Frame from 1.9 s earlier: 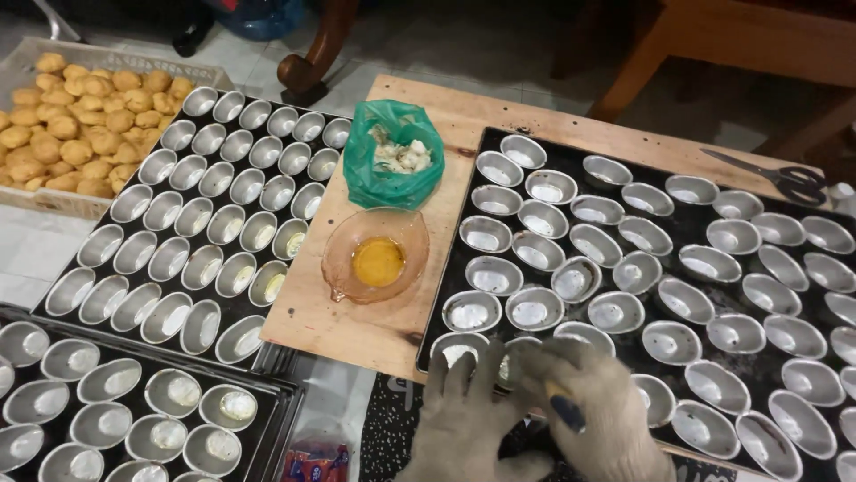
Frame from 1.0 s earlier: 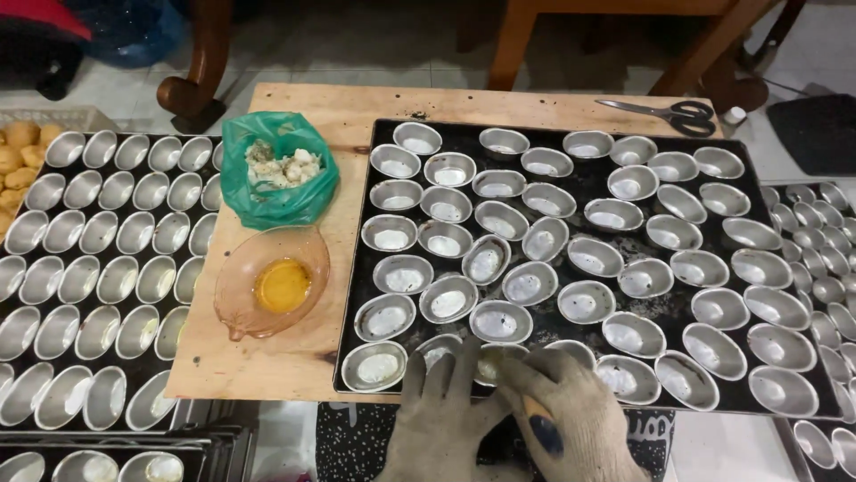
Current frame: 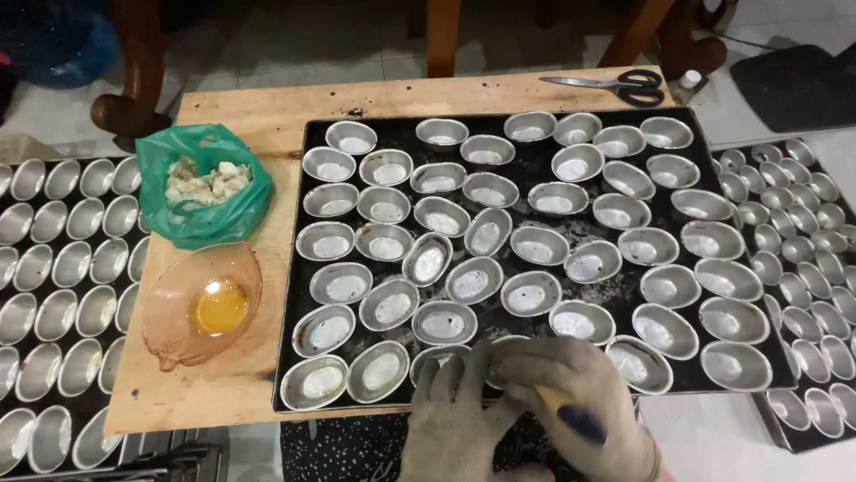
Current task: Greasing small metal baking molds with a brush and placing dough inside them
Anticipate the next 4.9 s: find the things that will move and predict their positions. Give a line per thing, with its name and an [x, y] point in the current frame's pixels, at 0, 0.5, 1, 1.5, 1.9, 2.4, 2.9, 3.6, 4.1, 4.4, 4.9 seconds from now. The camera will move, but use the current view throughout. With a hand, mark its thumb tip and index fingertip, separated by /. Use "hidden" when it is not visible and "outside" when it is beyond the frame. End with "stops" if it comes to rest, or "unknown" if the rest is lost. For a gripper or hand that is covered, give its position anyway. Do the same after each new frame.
wooden pastry brush with dark blue handle tip: [548, 396] [690, 359] [614, 393] [760, 368] [758, 347] [724, 374] outside outside outside [747, 388] [723, 394]
left hand: [549, 480]/[533, 378] [559, 395]/[571, 382] [566, 405]/[585, 384] [628, 430]/[647, 385] [651, 445]/[676, 373] outside/[683, 369] outside/[675, 375] outside/[673, 374] outside/[673, 376] [662, 474]/[674, 374] [666, 480]/[678, 376]
right hand: [519, 392]/[505, 368] [659, 348]/[661, 358] [584, 388]/[569, 377] [728, 353]/[713, 351] [717, 333]/[692, 339] [684, 346]/[676, 348] outside outside outside [702, 363]/[706, 352] [677, 364]/[684, 347]

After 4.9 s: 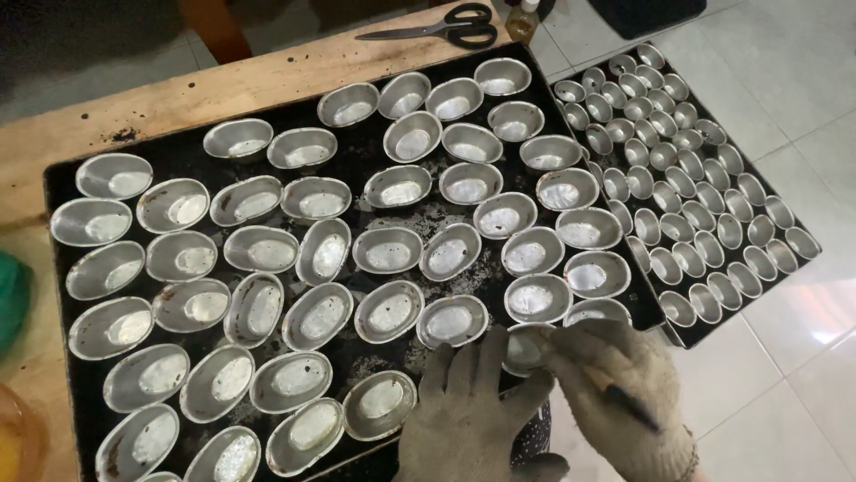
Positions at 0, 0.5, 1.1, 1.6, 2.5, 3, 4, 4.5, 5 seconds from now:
wooden pastry brush with dark blue handle tip: [593, 379] [751, 293] [648, 354] [680, 280] [658, 288] [715, 260] [658, 276] [625, 275] [618, 280]
left hand: [560, 476]/[552, 365] [525, 369]/[534, 368] [640, 435]/[628, 324] [644, 436]/[622, 334] [628, 382]/[596, 310] [605, 408]/[580, 308] [581, 421]/[552, 315] [571, 399]/[540, 318] [566, 401]/[554, 309]
right hand: [547, 354]/[549, 336] [729, 292]/[705, 271] [625, 338]/[602, 308] [651, 287]/[629, 300] [601, 302]/[599, 303] [668, 254]/[645, 248] [612, 277]/[599, 261] [596, 262]/[583, 264] [570, 267]/[571, 263]

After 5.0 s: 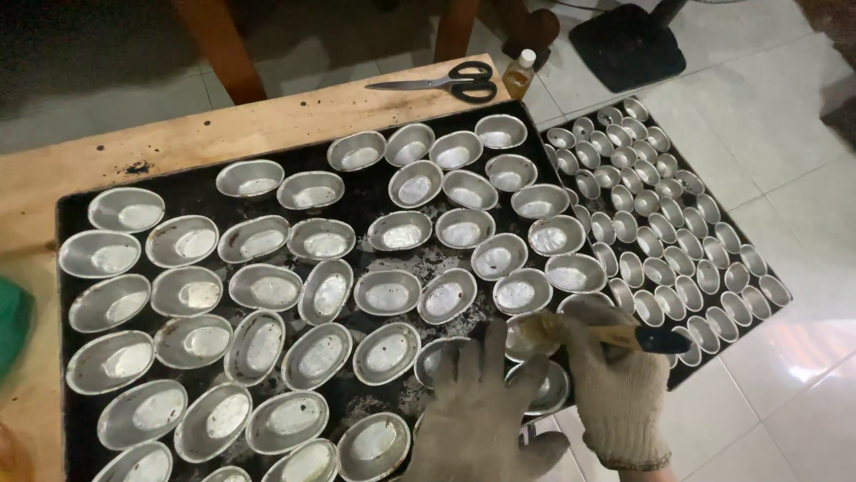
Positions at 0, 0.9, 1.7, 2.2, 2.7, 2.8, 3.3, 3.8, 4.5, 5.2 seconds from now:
wooden pastry brush with dark blue handle tip: [605, 335] [576, 318] [661, 310] [585, 324] [641, 312] [697, 306] [727, 339] [757, 319] [767, 382] [585, 372]
left hand: [554, 448]/[544, 357] [547, 454]/[541, 362] [549, 459]/[542, 362] [544, 458]/[544, 362] [548, 456]/[549, 356] [549, 457]/[545, 365] [559, 457]/[549, 366] [557, 457]/[550, 366] [562, 460]/[552, 371] [566, 458]/[549, 375]
right hand: [560, 319]/[561, 316] [545, 312]/[540, 330] [639, 298]/[616, 299] [556, 317]/[559, 335] [619, 317]/[606, 305] [652, 312]/[662, 290] [685, 341]/[695, 322] [736, 309]/[707, 304] [825, 368]/[788, 372] [539, 367]/[548, 384]

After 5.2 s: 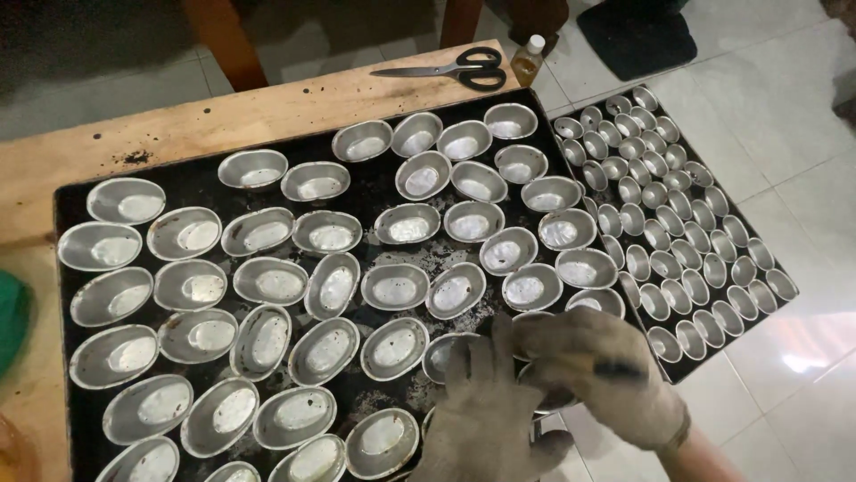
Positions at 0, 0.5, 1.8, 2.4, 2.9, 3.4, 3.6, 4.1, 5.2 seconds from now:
wooden pastry brush with dark blue handle tip: [582, 361] [656, 312] [471, 368] [444, 318] outside outside outside outside [489, 364]
left hand: [561, 447]/[546, 364] [521, 416]/[534, 408] [435, 403]/[445, 380] [367, 480]/[382, 466] outside outside outside outside outside/[439, 402]
right hand: [536, 356]/[545, 373] [603, 290]/[603, 292] [447, 366]/[439, 365] [424, 321]/[412, 303] outside outside outside outside [460, 378]/[453, 378]

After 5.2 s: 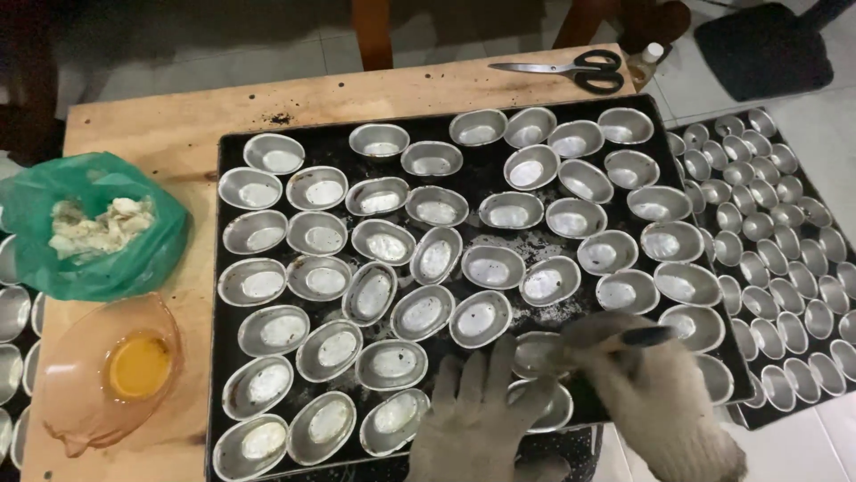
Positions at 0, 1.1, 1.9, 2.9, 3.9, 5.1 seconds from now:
wooden pastry brush with dark blue handle tip: [602, 347] [498, 413] [458, 328] [376, 323] [355, 345] [306, 333]
left hand: [567, 480]/[543, 374] [494, 466]/[468, 385] [392, 442]/[374, 368] [371, 461]/[321, 380] [311, 397]/[295, 375] [239, 417]/[223, 417]
right hand: [572, 354]/[561, 354] [459, 383]/[449, 360] [433, 338]/[436, 326] [343, 322]/[340, 314] [317, 355]/[327, 364] [252, 350]/[262, 339]

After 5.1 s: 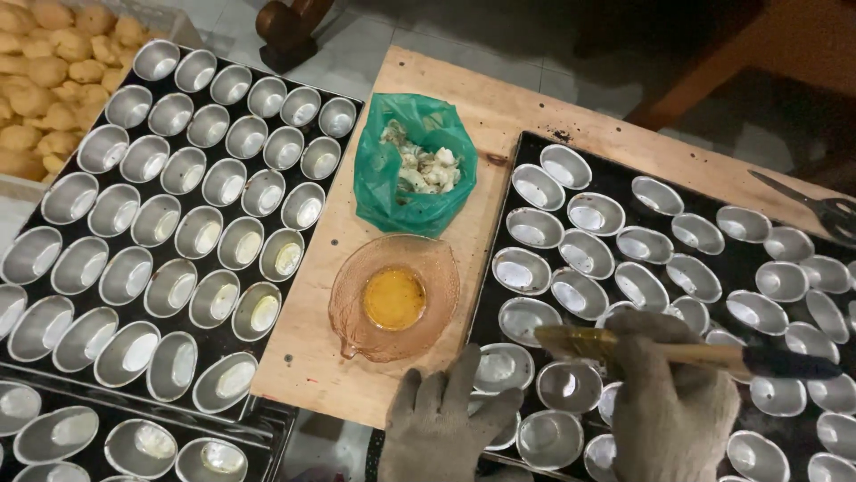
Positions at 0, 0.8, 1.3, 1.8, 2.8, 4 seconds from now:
wooden pastry brush with dark blue handle tip: [689, 353] [584, 367] [558, 359] [568, 365] [559, 279] [432, 261]
left hand: [512, 387]/[510, 382] [503, 395]/[516, 378] [497, 396]/[507, 387] [503, 421]/[517, 378] [501, 407]/[514, 390] [479, 394]/[503, 373]
right hand: [601, 341]/[588, 331] [546, 356]/[546, 350] [518, 358]/[518, 348] [538, 352]/[535, 340] [527, 282]/[516, 287] [411, 266]/[397, 269]

